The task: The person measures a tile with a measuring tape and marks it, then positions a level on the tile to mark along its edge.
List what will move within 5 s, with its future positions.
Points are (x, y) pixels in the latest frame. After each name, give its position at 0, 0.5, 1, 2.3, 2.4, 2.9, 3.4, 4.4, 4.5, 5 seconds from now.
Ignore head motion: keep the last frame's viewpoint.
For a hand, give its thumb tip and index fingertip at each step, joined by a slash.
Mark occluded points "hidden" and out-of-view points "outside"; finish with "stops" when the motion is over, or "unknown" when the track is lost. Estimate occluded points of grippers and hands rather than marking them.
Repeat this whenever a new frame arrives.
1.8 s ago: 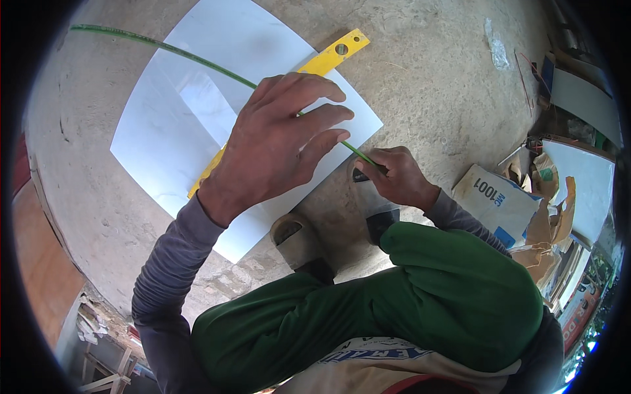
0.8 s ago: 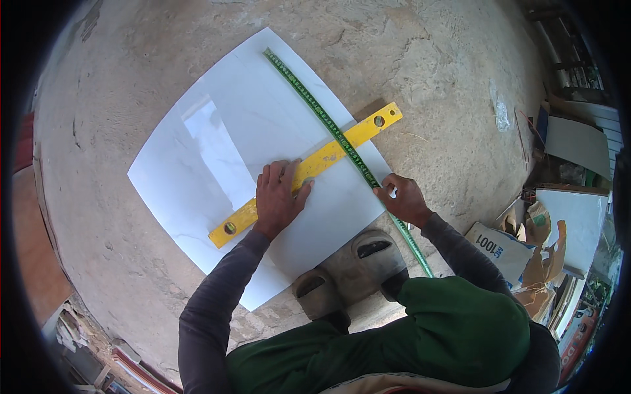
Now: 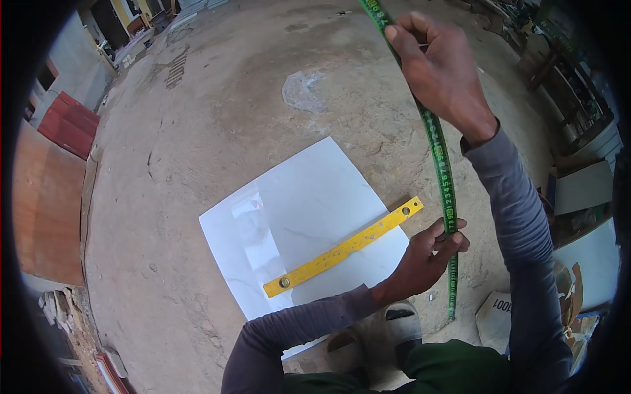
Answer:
green measuring tape: (440, 163) (411, 182) (388, 290) (397, 277) (398, 276) (395, 276) (395, 273) (393, 271) (393, 271) (396, 278)
left hand: (461, 237)/(462, 226) (313, 257)/(312, 262) (315, 256)/(306, 255) (348, 264)/(343, 244) (350, 265)/(345, 245) (348, 267)/(344, 247) (347, 260)/(341, 242) (344, 257)/(339, 240) (344, 257)/(339, 240) (346, 262)/(341, 243)
right hand: (393, 33)/(402, 46) (459, 96)/(462, 85) (405, 298)/(417, 298) (415, 301)/(422, 307) (415, 302)/(423, 308) (414, 303)/(420, 310) (409, 301)/(419, 312) stops

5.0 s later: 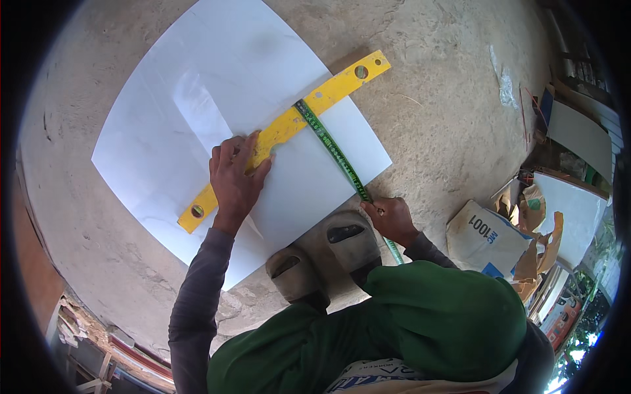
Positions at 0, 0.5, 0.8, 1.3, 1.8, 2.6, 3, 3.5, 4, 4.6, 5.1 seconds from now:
green measuring tape: (346, 167) (349, 169) (349, 166) (345, 164) (343, 162) (339, 162) (338, 162) (338, 161) (345, 162) (372, 143) (372, 147)
yellow spirit level: (279, 130) (284, 137) (283, 136) (279, 137) (261, 133) (262, 125) (262, 125) (268, 126) (275, 128) (278, 126) (271, 123)
right hand: (363, 206)/(378, 215) (368, 209)/(379, 217) (366, 209)/(379, 217) (364, 208)/(376, 215) (362, 204)/(377, 214) (360, 201)/(372, 212) (359, 201)/(372, 212) (360, 204)/(372, 212) (368, 202)/(375, 204) (391, 186)/(395, 193) (388, 181)/(392, 189)

